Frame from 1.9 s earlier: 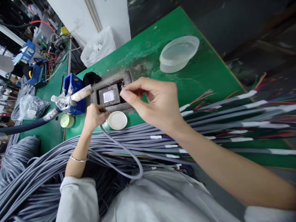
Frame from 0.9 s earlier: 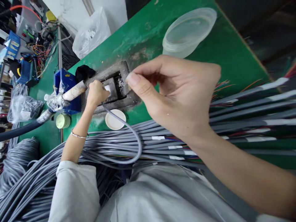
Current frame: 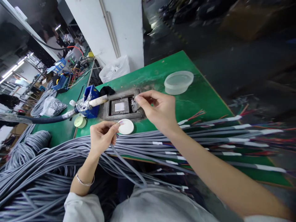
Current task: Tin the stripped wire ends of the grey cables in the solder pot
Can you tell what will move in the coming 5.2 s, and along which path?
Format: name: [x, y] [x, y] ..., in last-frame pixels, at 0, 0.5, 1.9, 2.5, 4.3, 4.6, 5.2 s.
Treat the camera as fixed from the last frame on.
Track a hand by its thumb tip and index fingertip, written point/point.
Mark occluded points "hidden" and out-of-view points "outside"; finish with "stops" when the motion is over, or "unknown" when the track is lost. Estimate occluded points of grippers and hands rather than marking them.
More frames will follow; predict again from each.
grey cable with stripped wire ends: [120, 158] [192, 203] [222, 215] outside hidden hidden hidden
grey cable with stripped wire ends: hidden hidden hidden hidden [165, 163] [128, 169] [122, 158]
left hand: [122, 122]/[118, 129] outside/[229, 219] [229, 219]/[237, 221] outside [160, 172]/[160, 162] [117, 156]/[129, 141] [122, 128]/[124, 121]
right hand: [136, 97]/[136, 102] [196, 95]/[195, 99] outside/[231, 213] outside unknown

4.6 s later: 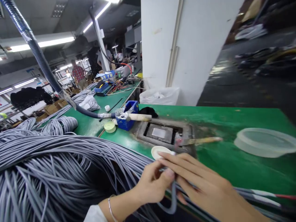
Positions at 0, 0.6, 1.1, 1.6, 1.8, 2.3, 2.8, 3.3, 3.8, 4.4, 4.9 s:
grey cable with stripped wire ends: [174, 192] [167, 177] [176, 169] [180, 171] [184, 172] [176, 166] [167, 165] [140, 163] [140, 162] [151, 151] [152, 153]
left hand: [172, 171]/[180, 165] [177, 148]/[176, 143] [192, 135]/[183, 138] [193, 139]/[185, 135] [195, 142]/[191, 138] [184, 127]/[175, 132] [187, 136]/[178, 140] [158, 144]/[157, 147] [157, 140]/[157, 143] [163, 126]/[163, 128] [165, 127]/[165, 129]
right hand: [172, 168]/[152, 158] [181, 137]/[181, 144] [197, 133]/[193, 139] [203, 135]/[196, 137] [203, 131]/[200, 142] [182, 136]/[173, 137] [190, 135]/[184, 137] [199, 132]/[193, 137] [201, 132]/[197, 138] [209, 130]/[206, 138] [213, 129]/[207, 136]

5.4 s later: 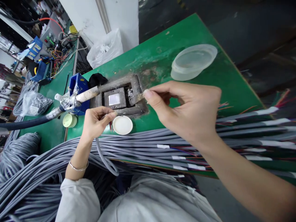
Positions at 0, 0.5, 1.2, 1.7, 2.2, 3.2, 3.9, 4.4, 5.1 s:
grey cable with stripped wire ends: [101, 154] [105, 167] [114, 181] [115, 181] [115, 182] [106, 159] [113, 132] [110, 135] [109, 176]
left hand: [118, 113]/[115, 116] [118, 118]/[116, 127] [116, 135]/[121, 139] [117, 135]/[123, 140] [123, 139]/[128, 144] [113, 124]/[116, 127] [112, 100]/[115, 101] [116, 99]/[118, 102] [109, 120]/[110, 121]
right hand: [145, 92]/[145, 102] [133, 109]/[130, 112] [117, 133]/[114, 136] [117, 134]/[116, 138] [118, 134]/[124, 140] [128, 112]/[129, 118] [140, 98]/[139, 105] [141, 97]/[141, 103] [122, 123]/[119, 123]

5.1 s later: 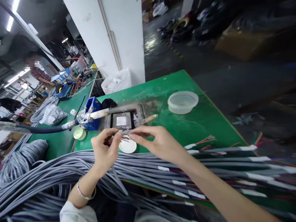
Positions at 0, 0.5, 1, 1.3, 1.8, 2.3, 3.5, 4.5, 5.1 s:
grey cable with stripped wire ends: [117, 176] [131, 189] [130, 186] [134, 183] [134, 178] [136, 180] [138, 182] [133, 177] [123, 181]
left hand: [121, 132]/[121, 134] [130, 157]/[129, 148] [131, 147]/[131, 144] [133, 146]/[133, 149] [124, 142]/[126, 145] [128, 144]/[130, 147] [130, 145]/[132, 151] [119, 141]/[124, 143] [119, 141]/[120, 149]
right hand: [130, 136]/[127, 137] [132, 147]/[134, 145] [129, 144]/[133, 149] [126, 141]/[132, 144] [128, 143]/[127, 145] [129, 142]/[129, 145] [131, 137]/[130, 142] [127, 143]/[125, 146] [132, 133]/[130, 136]

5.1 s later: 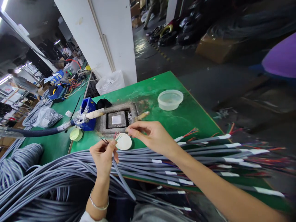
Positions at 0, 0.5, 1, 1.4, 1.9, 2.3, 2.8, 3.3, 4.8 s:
grey cable with stripped wire ends: [120, 176] [115, 181] [115, 181] [118, 168] [122, 166] [115, 156] [116, 162] [116, 164] [117, 169]
left hand: [115, 138]/[116, 146] [116, 141]/[118, 148] [117, 141]/[115, 151] [122, 142]/[119, 146] [120, 142]/[120, 145] [117, 130]/[114, 135] [127, 132]/[123, 138] [126, 136]/[122, 141] [123, 136]/[118, 143]
right hand: [126, 129]/[125, 133] [133, 134]/[122, 138] [134, 126]/[127, 129] [136, 121]/[130, 123] [138, 120]/[132, 122] [143, 115]/[136, 116] [128, 128]/[125, 129] [128, 127]/[126, 131] [128, 126]/[126, 128]

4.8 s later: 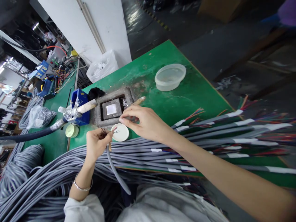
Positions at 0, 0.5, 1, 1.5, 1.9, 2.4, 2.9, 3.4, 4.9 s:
grey cable with stripped wire ends: [113, 168] [113, 167] [113, 167] [112, 167] [115, 159] [113, 139] [117, 133] [118, 131] [117, 170]
left hand: [116, 131]/[111, 139] [119, 132]/[115, 138] [113, 130]/[111, 136] [116, 131]/[112, 138] [115, 134]/[114, 137] [111, 114]/[108, 118] [113, 108]/[112, 110] [114, 108]/[114, 109] [114, 132]/[114, 138]
right hand: [120, 119]/[119, 121] [116, 128]/[116, 131] [115, 128]/[114, 130] [119, 120]/[117, 122] [122, 119]/[118, 121] [130, 105]/[126, 108] [137, 98]/[133, 103] [135, 99]/[134, 103] [116, 130]/[116, 130]

